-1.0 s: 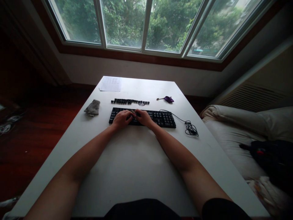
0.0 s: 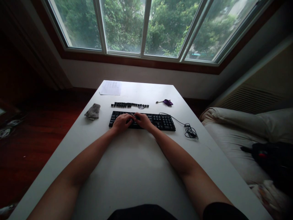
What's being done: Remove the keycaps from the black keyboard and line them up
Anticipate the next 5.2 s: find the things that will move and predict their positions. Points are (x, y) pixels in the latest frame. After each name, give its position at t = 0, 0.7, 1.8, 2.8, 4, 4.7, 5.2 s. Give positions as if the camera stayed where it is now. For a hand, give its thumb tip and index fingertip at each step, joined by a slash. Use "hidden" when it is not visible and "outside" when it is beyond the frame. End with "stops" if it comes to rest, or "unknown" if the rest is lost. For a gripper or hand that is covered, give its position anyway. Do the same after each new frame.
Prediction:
black keycap: (133, 118) (133, 118) (132, 118) (134, 109) stops
wire keycap puller: (135, 117) (135, 116) (135, 117) (136, 106) (134, 104) (141, 102) (142, 107)
right hand: (134, 119)/(134, 119) (134, 118)/(134, 118) (134, 120)/(133, 117) (136, 110)/(136, 108) (133, 108)/(133, 104) (140, 103)/(138, 108) (143, 107)/(142, 107)

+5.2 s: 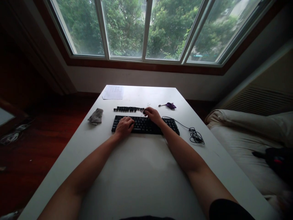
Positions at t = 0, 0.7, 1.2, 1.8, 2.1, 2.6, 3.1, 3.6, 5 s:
wire keycap puller: (144, 112) (144, 113) (144, 115) (144, 116) (144, 115) (146, 113) (146, 113) (146, 113) (141, 117)
left hand: (133, 125)/(135, 124) (136, 127)/(137, 122) (135, 132)/(136, 122) (134, 131)/(134, 122) (134, 131)/(134, 121) (134, 131)/(134, 122) (134, 129)/(134, 122) (131, 123)/(132, 121) (130, 122)/(131, 120)
right hand: (145, 112)/(144, 111) (144, 112)/(143, 111) (143, 117)/(143, 117) (142, 117)/(141, 116) (142, 114)/(141, 115) (146, 112)/(145, 114) (146, 112)/(146, 114) (147, 111)/(146, 113) (138, 118)/(137, 118)

